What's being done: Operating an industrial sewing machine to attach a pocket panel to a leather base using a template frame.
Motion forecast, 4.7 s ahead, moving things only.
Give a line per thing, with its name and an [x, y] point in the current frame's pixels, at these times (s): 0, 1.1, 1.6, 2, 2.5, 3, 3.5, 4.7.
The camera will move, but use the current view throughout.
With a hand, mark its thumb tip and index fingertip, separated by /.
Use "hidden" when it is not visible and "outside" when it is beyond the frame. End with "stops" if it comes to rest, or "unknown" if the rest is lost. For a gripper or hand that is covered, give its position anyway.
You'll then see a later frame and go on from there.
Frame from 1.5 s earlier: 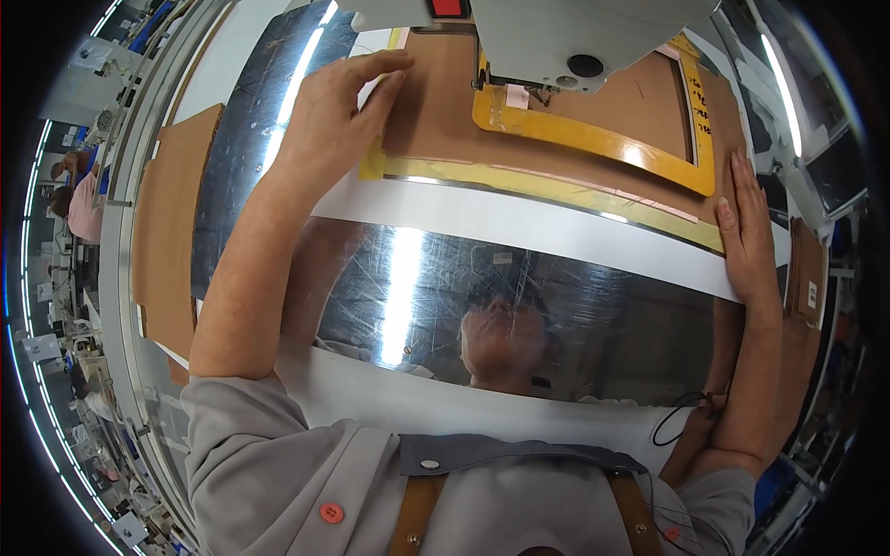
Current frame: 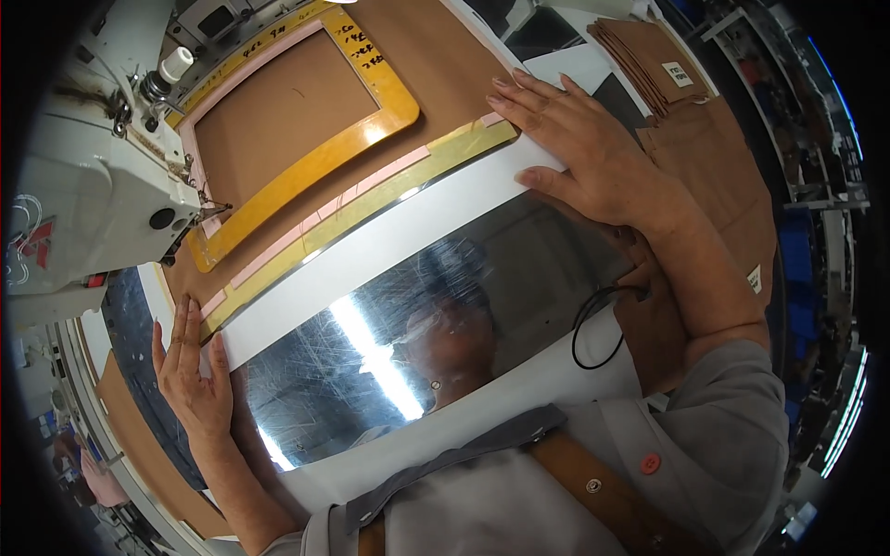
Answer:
yellow template frame with brown leather base: [309, 136] [304, 148] [305, 141] [308, 142] [298, 160] stops
brown pocket panel with BIMBA Y LOLA label: [654, 61] [654, 61] [654, 61] [654, 61] [645, 50] [649, 56] [707, 62] [317, 119]
left hand: [208, 336]/[194, 304] [222, 320]/[197, 295] [230, 319]/[194, 282] [220, 326]/[190, 288] [198, 326]/[187, 301] [196, 315]/[188, 294] [206, 322]/[202, 313] [277, 257]/[275, 230]
right hand: [514, 178]/[498, 100] [536, 146]/[512, 81] [539, 149]/[515, 83] [541, 154]/[522, 82] [645, 67]/[650, 61] [665, 95]/[665, 87] [739, 62]/[733, 43] [253, 99]/[254, 84]

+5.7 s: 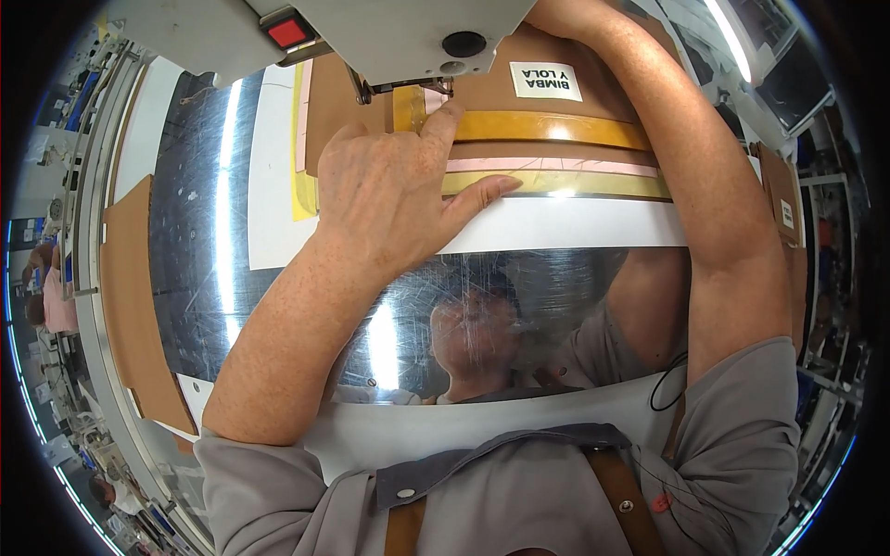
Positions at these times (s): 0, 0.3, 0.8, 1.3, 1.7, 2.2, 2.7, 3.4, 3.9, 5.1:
brown pocket panel with BIMBA Y LOLA label: [535, 67] [527, 71] [518, 63] [519, 64] [518, 62] [526, 65] [511, 88] [548, 76] [556, 65] [522, 68]
left hand: [504, 191]/[443, 118] [492, 181]/[444, 119] [476, 177]/[434, 116] [470, 180]/[428, 118] [476, 177]/[428, 117] [470, 175]/[432, 112] [478, 180]/[431, 119] [481, 178]/[433, 116] [482, 175]/[440, 116] [493, 186]/[453, 114]
right hand: [478, 6]/outside [471, 20]/[469, 1] [459, 12]/[460, 6] [463, 12]/[446, 3] [457, 17]/[440, 11] [456, 12]/[453, 3] [446, 58]/[464, 47] [451, 94]/[450, 83] [472, 120]/[453, 90] [460, 84]/[449, 29]

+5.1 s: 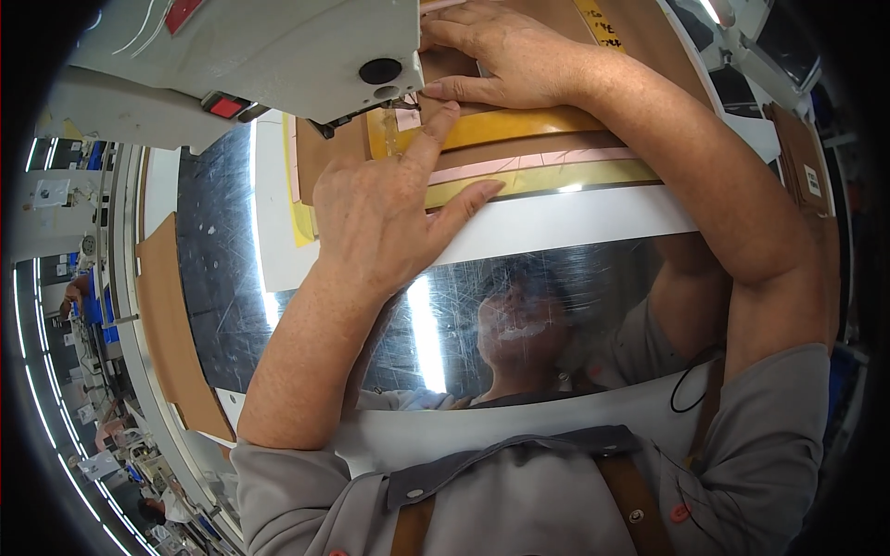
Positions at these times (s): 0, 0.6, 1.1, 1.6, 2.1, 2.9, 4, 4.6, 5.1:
yellow template frame with brown leather base: [494, 111] [489, 106] [489, 99] [486, 97] [492, 99] [498, 127] [514, 182] [519, 206] [518, 215]
brown pocket panel with BIMBA Y LOLA label: [480, 67] [498, 60] [497, 55] [499, 56] [501, 63] [510, 97] [525, 155] [529, 177] [525, 185]
left hand: [486, 188]/[437, 122] [518, 188]/[447, 121] [517, 180]/[447, 117] [514, 177]/[451, 116] [522, 183]/[457, 122] [524, 256]/[469, 158] [524, 327]/[479, 231] [522, 343]/[491, 268] [477, 218]/[461, 165]
right hand: [439, 90]/[422, 37] [444, 96]/[432, 42] [443, 93]/[431, 37] [441, 88]/[424, 34] [442, 75]/[431, 37] [452, 93]/[433, 58] [468, 139]/[453, 110] [467, 178]/[464, 142] [486, 169]/[466, 136]

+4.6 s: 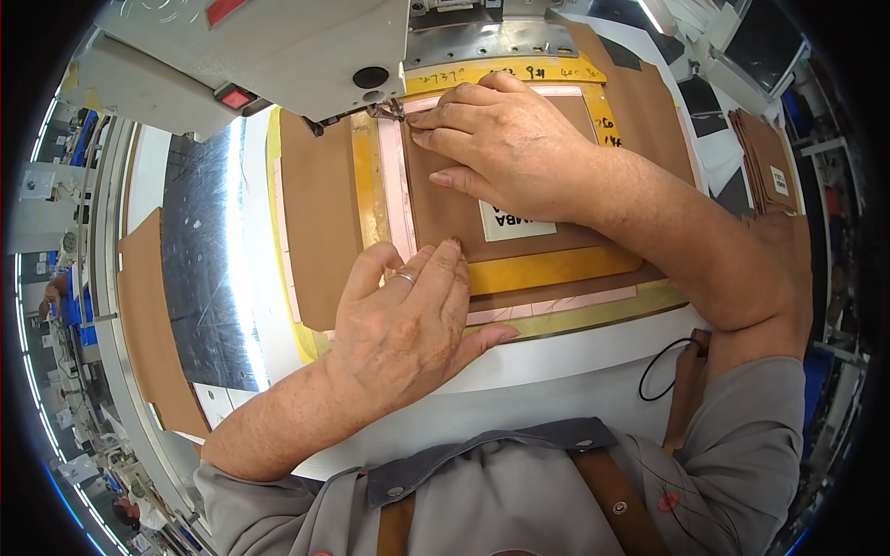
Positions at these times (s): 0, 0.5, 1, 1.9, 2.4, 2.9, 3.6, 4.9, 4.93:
left hand: [489, 332]/[459, 260] [447, 216]/[433, 166] [467, 221]/[436, 132] [467, 224]/[432, 133] [472, 221]/[433, 134] [481, 210]/[438, 130] [505, 207]/[495, 135] [501, 211]/[486, 124] [502, 210]/[484, 124]
right hand: [439, 179]/[437, 146] [456, 171]/[438, 141] [513, 194]/[505, 133] [539, 188]/[578, 125] [537, 171]/[576, 141] [543, 135]/[568, 144] [530, 166]/[545, 124] [539, 174]/[525, 121] [537, 173]/[521, 121]

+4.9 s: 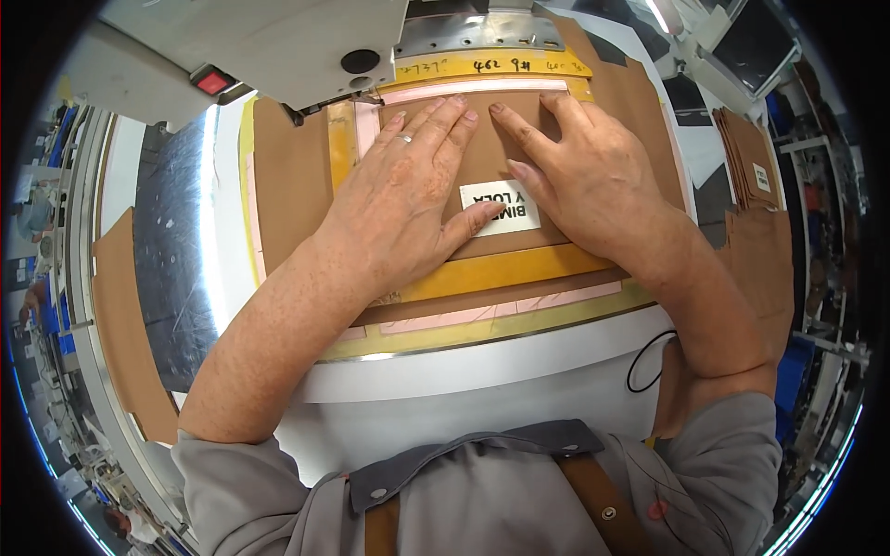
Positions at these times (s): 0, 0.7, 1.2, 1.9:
yellow template frame with brown leather base: [467, 195] [465, 196] [453, 197] [439, 197]
brown pocket panel with BIMBA Y LOLA label: [480, 170] [476, 172] [464, 172] [446, 172]
left hand: [486, 204]/[470, 115] [460, 205]/[434, 131] [446, 207]/[422, 132] [422, 204]/[402, 133]
right hand: [522, 166]/[507, 113] [493, 165]/[495, 106] [482, 161]/[487, 105] [471, 161]/[480, 107]

